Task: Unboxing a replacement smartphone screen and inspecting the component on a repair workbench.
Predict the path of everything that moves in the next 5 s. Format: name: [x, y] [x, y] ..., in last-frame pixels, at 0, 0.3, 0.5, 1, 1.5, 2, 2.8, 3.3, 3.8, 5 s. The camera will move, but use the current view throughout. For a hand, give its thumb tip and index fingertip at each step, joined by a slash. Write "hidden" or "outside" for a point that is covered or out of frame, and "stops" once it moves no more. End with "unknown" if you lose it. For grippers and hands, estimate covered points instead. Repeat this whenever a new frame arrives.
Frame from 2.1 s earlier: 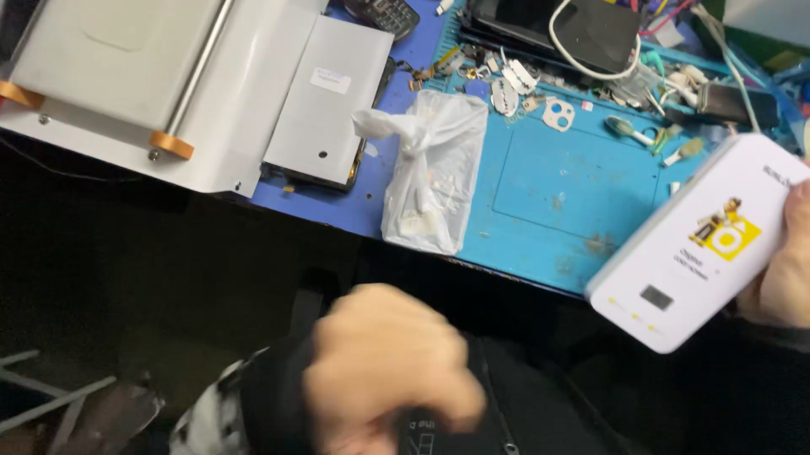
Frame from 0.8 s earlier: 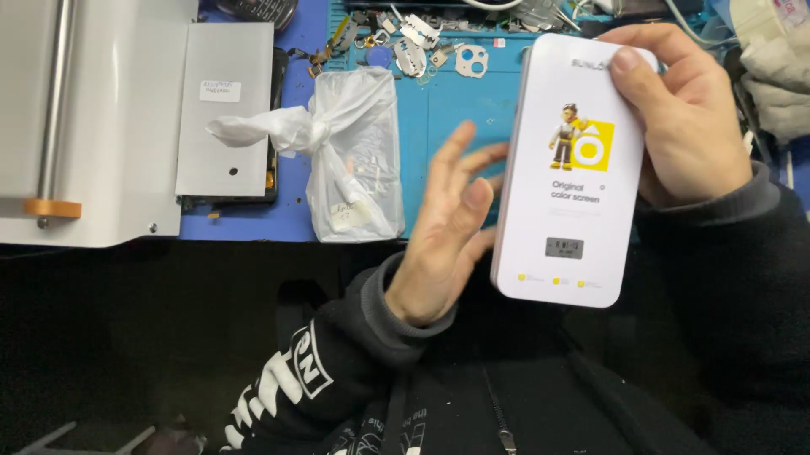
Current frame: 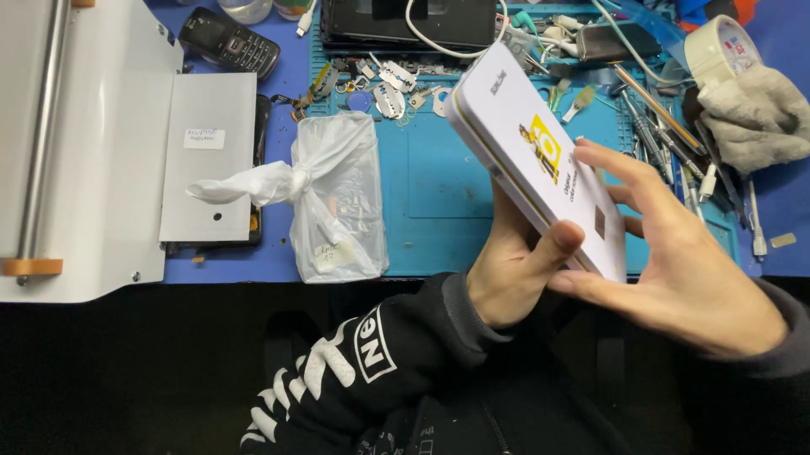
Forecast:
white Sunlong tin box with hinged lid: [538, 164] [542, 210] [543, 220] [522, 215] [503, 217] [517, 217] [497, 208] [531, 214] [518, 223] [508, 219]
small white-handled cleaning brush: hidden [583, 149] [583, 149] [583, 149] [606, 134] [655, 133] [654, 149] stops
left hand: [563, 231]/[532, 152] [545, 282]/[420, 133] [498, 299]/[362, 148] [454, 274]/[457, 143] [436, 269]/[440, 159] [444, 274]/[449, 164] [446, 264]/[439, 129] [477, 291]/[427, 161] [448, 240]/[464, 225] [449, 274]/[439, 185]
right hand: [561, 286]/[583, 152] [592, 304]/[589, 169] [587, 295]/[593, 171] [564, 281]/[545, 176] [552, 284]/[541, 172] [651, 191]/[640, 170] [509, 264]/[489, 168] [546, 276]/[557, 173] [553, 289]/[562, 185] [518, 271]/[512, 195]

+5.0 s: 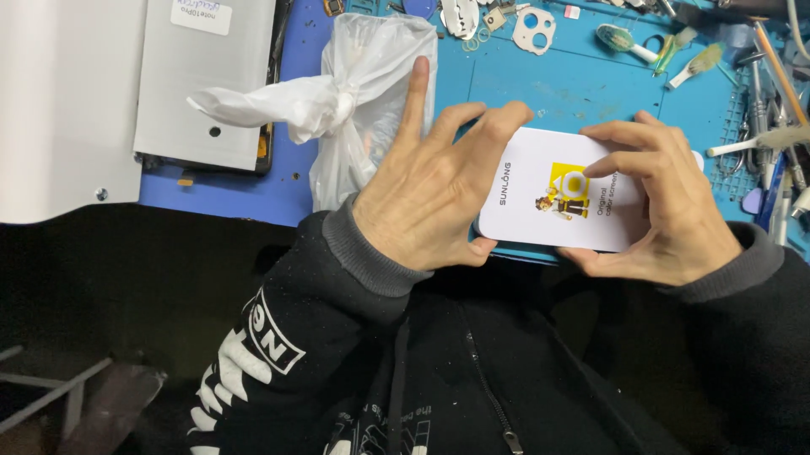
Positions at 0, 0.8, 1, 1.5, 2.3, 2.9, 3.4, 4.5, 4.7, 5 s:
white Sunlong tin box with hinged lid: [582, 190] [634, 154] [625, 153] [645, 187] [676, 144] [641, 177] [600, 111] [634, 148] [615, 173] [595, 173]
left hand: [487, 238]/[513, 129] [599, 268]/[557, 59] [628, 220]/[559, 48] [601, 155]/[554, 57] [690, 265]/[618, 61] [608, 259]/[556, 71] [468, 85]/[500, 17] [613, 242]/[560, 57] [582, 249]/[542, 52] [479, 237]/[396, 135]
right hand: [566, 248]/[598, 161] [621, 243]/[686, 82] [631, 220]/[656, 84] [644, 222]/[629, 121] [685, 280]/[705, 133] [696, 316]/[693, 105] [808, 272]/outside [598, 276]/[668, 75] [594, 272]/[646, 107] [578, 237]/[605, 114]

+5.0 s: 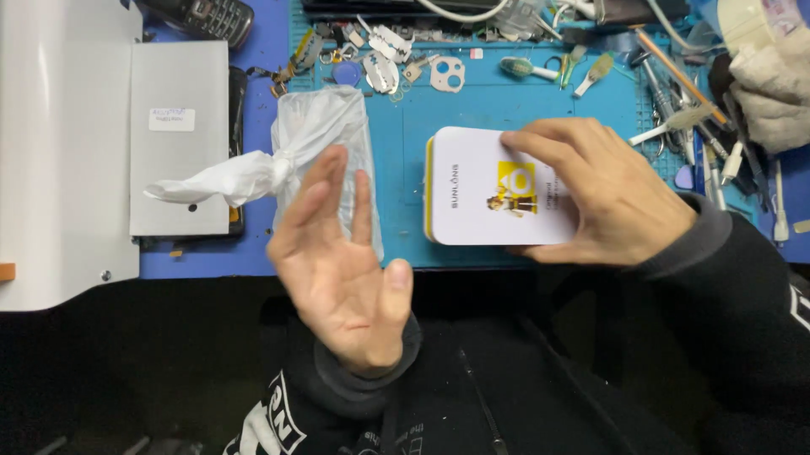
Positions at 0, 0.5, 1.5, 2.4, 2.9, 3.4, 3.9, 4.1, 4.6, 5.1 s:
white Sunlong tin box with hinged lid: [525, 187] [497, 200] [497, 203] [500, 199] [500, 200] [495, 201] [499, 200] stops
white Sunlong paper card: hidden [478, 198] [478, 198] [608, 190] [615, 198] [694, 184] stops
black Sunlong foam insert: hidden [503, 198] [503, 198] [503, 198] [503, 198] [503, 198] [503, 198] [503, 198] [503, 198] [522, 193]
left hand: [409, 264]/[317, 195] [409, 270]/[336, 228] [489, 287]/[433, 203] [624, 254]/[600, 191] [645, 221]/[594, 152] [644, 264]/[633, 171] [443, 234]/[420, 177] [444, 229]/[417, 179] [452, 216]/[465, 183] [482, 219]/[501, 181]
right hand: [532, 246]/[512, 137] [559, 258]/[570, 124] [619, 232]/[666, 137] [614, 268]/[748, 106] [605, 240]/[739, 130] [597, 232]/[655, 140] [587, 228]/[636, 136] [587, 226]/[636, 132] [588, 229]/[637, 131] [588, 240]/[645, 133]

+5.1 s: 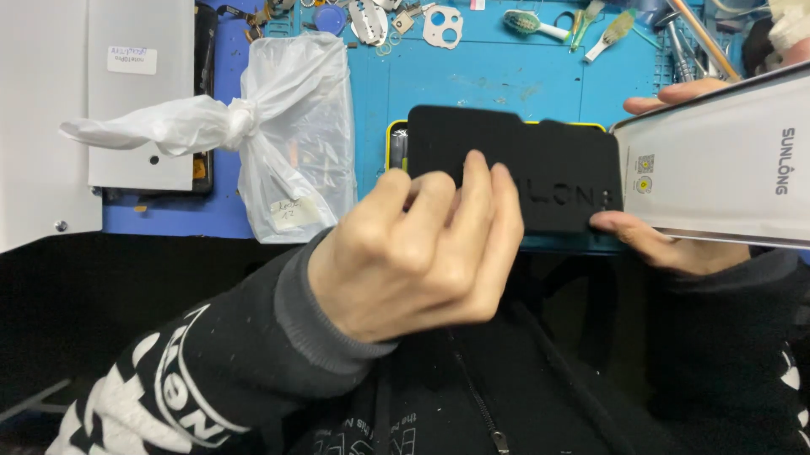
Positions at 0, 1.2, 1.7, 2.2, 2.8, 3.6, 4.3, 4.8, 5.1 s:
black Sunlong foam insert: [514, 169] [503, 148] [541, 166] [530, 163] [547, 159] [713, 167] [701, 165] stops
left hand: [464, 199]/[489, 154] [453, 139]/[459, 43] [484, 152]/[499, 57] [497, 159]/[518, 55] [545, 156]/[549, 61] [517, 137]/[525, 73] [454, 246]/[388, 139] [455, 241]/[394, 155] [461, 240]/[393, 136]
right hand: [591, 226]/[670, 104] [585, 234]/[683, 97] [586, 236]/[763, 95] [579, 235]/[695, 89] [586, 235]/[765, 91] [595, 213]/[657, 105] [590, 222]/[647, 125] [587, 225]/[648, 117] [587, 225]/[641, 120]

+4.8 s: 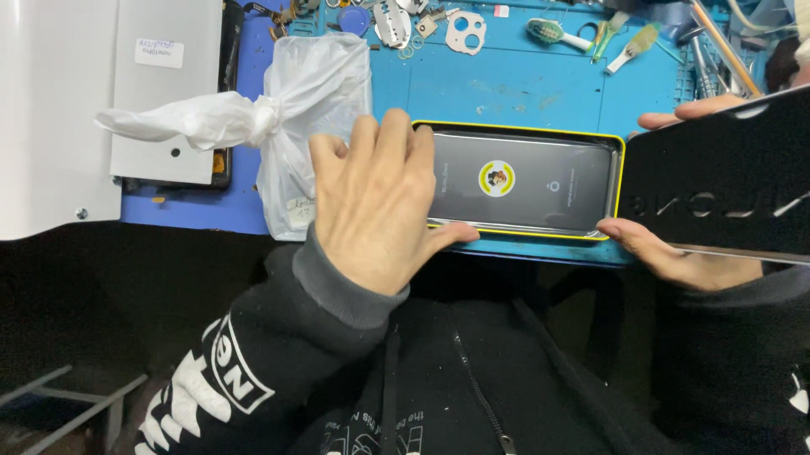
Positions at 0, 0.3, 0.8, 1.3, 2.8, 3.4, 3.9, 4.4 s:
white Sunlong tin box with hinged lid: [514, 179] [517, 175] [514, 178] [509, 185] [503, 185] [494, 175] [491, 170] [481, 175]
black Sunlong foam insert: [726, 179] [729, 179] [726, 179] [717, 186] [700, 196] [715, 185] [713, 184] [703, 192]
replacement phone screen in clear sleeve: [514, 179] [514, 179] [514, 179] [514, 179] [514, 179] [493, 178] stops
left hand: [473, 241]/[417, 152] [479, 240]/[416, 133] [479, 239]/[423, 138] [503, 242]/[409, 160] [495, 258]/[395, 175] [489, 235]/[395, 164] [474, 229]/[395, 168] [499, 226]/[431, 180]
right hand: [605, 230]/[677, 125] [605, 230]/[670, 128] [602, 233]/[665, 132] [610, 240]/[654, 132] [587, 235]/[646, 127] [575, 238]/[637, 133] [568, 241]/[602, 146] [555, 243]/[590, 147]

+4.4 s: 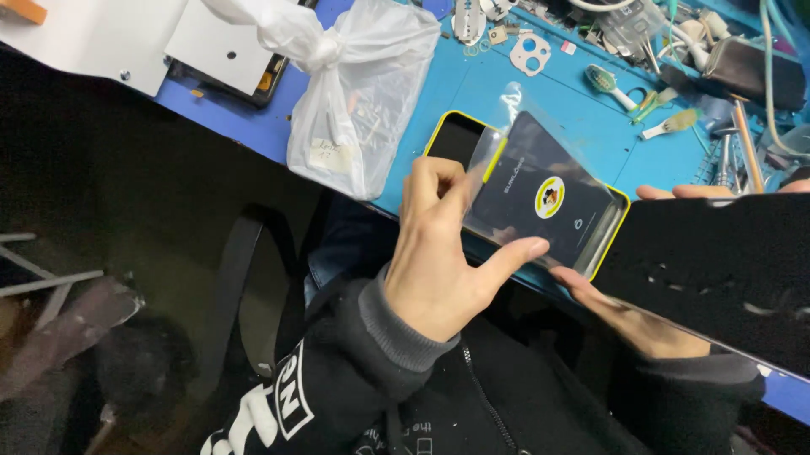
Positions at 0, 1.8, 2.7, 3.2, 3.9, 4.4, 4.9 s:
white Sunlong tin box with hinged lid: [519, 197] [547, 195] [524, 211] [574, 220] [563, 203] [546, 206] [543, 210]
white Sunlong paper card: hidden [702, 227] [639, 259] [681, 251] [687, 231] [723, 232] [711, 225]
black Sunlong foam insert: [716, 278] [682, 202] [614, 247] [659, 226] [576, 199] [553, 203] [547, 208]
replacement phone screen in clear sleeve: [542, 192] [416, 15] hidden hidden hidden hidden hidden
left hand: [534, 239]/[488, 177] outside unknown
right hand: [563, 282]/[630, 204] [578, 174]/[632, 109] [684, 221]/[809, 161] [620, 242]/[766, 140] [610, 292]/outside [632, 285]/[757, 211] [631, 288]/[790, 222]

